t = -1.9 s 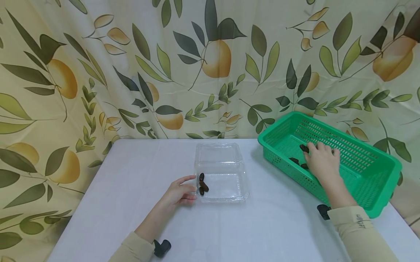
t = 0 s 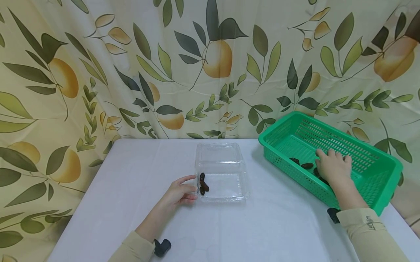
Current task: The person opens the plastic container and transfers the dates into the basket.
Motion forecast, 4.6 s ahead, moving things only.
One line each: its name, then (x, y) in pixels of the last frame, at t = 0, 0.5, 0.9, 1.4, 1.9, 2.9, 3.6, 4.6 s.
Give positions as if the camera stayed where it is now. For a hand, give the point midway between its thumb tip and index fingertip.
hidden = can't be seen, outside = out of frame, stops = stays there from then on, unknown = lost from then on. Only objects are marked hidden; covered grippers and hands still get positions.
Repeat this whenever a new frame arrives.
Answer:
right hand: (322, 157) (309, 148) (290, 147) (261, 157) (238, 168) (214, 182) (214, 184) (220, 180)

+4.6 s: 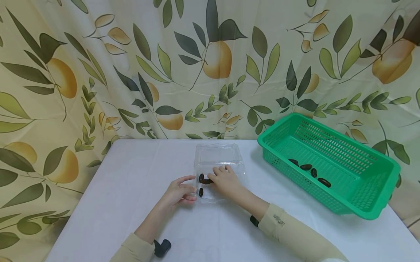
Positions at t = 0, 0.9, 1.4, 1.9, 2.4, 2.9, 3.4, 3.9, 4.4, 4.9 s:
long reddish-brown date: (207, 181) (239, 164) (270, 154) (302, 155) (324, 159) (335, 164) (337, 170) (332, 182) stops
right hand: (219, 181) (250, 166) (279, 157) (312, 158) (333, 162) (343, 165) (345, 168) (345, 167) (332, 157) (298, 153)

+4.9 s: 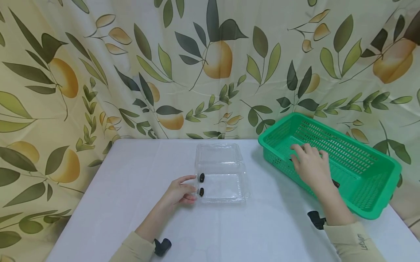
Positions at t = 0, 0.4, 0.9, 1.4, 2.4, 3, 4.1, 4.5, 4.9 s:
dark date: (201, 192) (201, 192) (201, 192) (201, 192) (201, 192) (201, 192) (205, 193) (210, 186) (220, 175)
right hand: (299, 153) (272, 156) (249, 163) (233, 171) (214, 185) (212, 190) (214, 192) (219, 186) (230, 177)

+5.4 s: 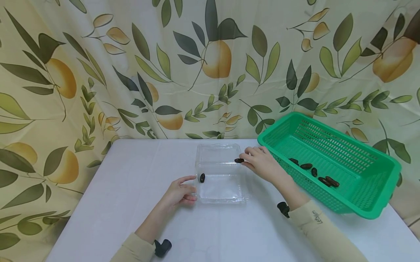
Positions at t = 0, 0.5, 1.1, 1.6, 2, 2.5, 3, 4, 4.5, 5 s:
dark date: (240, 160) (262, 146) (274, 140) (273, 142) (275, 144) (277, 151) stops
right hand: (248, 162) (270, 148) (283, 142) (281, 142) (282, 144) (285, 143) (284, 137) (237, 154) (218, 168) (214, 174)

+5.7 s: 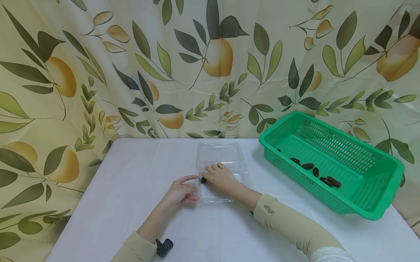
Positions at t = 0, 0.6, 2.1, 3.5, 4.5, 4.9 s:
plump dark date: (204, 180) (205, 180) (226, 170) (280, 151) (317, 154) (333, 160)
right hand: (213, 178) (215, 179) (235, 172) (289, 153) (325, 156) (340, 161)

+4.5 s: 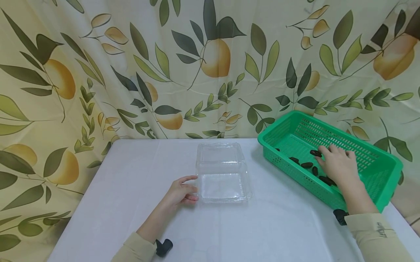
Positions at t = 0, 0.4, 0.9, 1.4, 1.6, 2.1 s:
plump dark date: (316, 153) (331, 159) (343, 165) (346, 167) (347, 170) (340, 169)
right hand: (323, 155) (338, 159) (350, 164) (354, 166) stops

